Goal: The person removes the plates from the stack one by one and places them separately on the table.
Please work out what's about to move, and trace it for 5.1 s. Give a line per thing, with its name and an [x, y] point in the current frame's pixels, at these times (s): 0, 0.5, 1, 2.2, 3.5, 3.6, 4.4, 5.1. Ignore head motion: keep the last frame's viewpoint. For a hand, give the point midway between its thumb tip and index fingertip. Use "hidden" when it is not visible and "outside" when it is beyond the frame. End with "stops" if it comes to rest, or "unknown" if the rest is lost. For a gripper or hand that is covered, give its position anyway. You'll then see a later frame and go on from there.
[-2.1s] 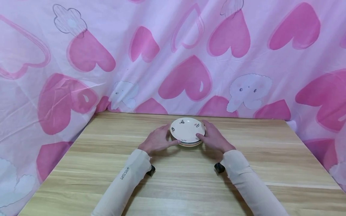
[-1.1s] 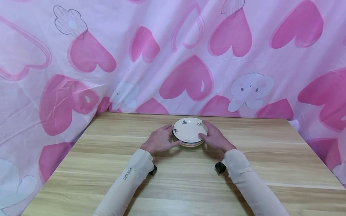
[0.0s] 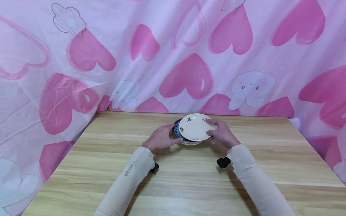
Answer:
white plate with small printed motifs: [196, 127] [200, 125] [203, 123] [222, 121] [224, 126] [224, 126] [224, 127] [224, 129]
right hand: [208, 127] [212, 124] [215, 121] [235, 120] [237, 126] [236, 126] [236, 127] [236, 129]

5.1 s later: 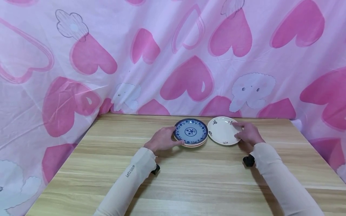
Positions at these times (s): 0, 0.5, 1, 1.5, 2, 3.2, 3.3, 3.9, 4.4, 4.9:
blue floral patterned plate: [191, 131] [191, 131] [191, 131] [191, 131] [191, 131] [193, 132] [194, 132] [196, 131] [198, 131] [200, 130]
right hand: [237, 131] [237, 132] [238, 132] [237, 127] [226, 124] [204, 129] [204, 129] [205, 128] [207, 128] [209, 127]

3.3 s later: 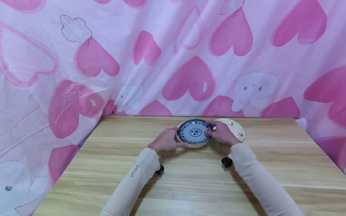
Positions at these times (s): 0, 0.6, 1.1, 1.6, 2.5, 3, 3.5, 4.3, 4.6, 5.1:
blue floral patterned plate: [196, 132] [198, 131] [200, 131] [202, 130] [203, 127] [206, 127] [209, 126] [216, 130] [220, 133] [226, 138]
right hand: [206, 128] [207, 128] [209, 128] [211, 127] [213, 124] [217, 124] [220, 123] [226, 126] [229, 129] [236, 133]

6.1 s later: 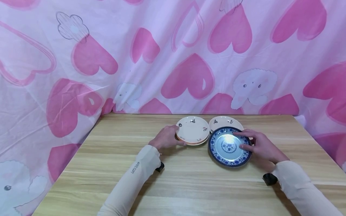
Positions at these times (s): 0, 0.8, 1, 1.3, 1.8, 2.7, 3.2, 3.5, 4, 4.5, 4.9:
blue floral patterned plate: [230, 146] [232, 153] [232, 153] [231, 154] [232, 155] [234, 160] stops
right hand: [238, 141] [238, 146] [239, 146] [238, 147] [239, 148] [240, 156] [240, 160] [240, 160] [240, 153] [227, 134] [212, 126]

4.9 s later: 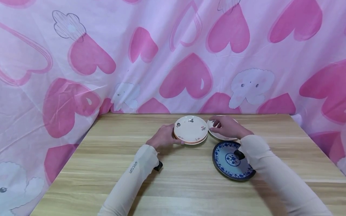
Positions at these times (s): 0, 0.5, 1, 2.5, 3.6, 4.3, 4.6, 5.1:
white plate with small printed motifs: [191, 129] [191, 129] [192, 129] [193, 129] [197, 131] [198, 131] [196, 133] [196, 136]
right hand: [211, 126] [206, 126] [206, 126] [205, 127] [206, 130] [207, 129] [206, 130] [205, 132]

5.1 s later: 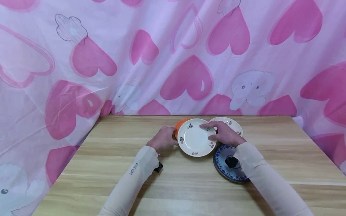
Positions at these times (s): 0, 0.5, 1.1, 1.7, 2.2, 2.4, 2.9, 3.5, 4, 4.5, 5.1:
white plate with small printed motifs: [197, 137] [197, 142] [198, 147] [196, 152] [196, 154] [195, 155] [195, 156] [195, 158] [195, 160] [195, 162] [195, 163]
right hand: [206, 133] [205, 137] [205, 140] [202, 144] [202, 147] [202, 147] [201, 148] [201, 150] [200, 151] [199, 153] [199, 154]

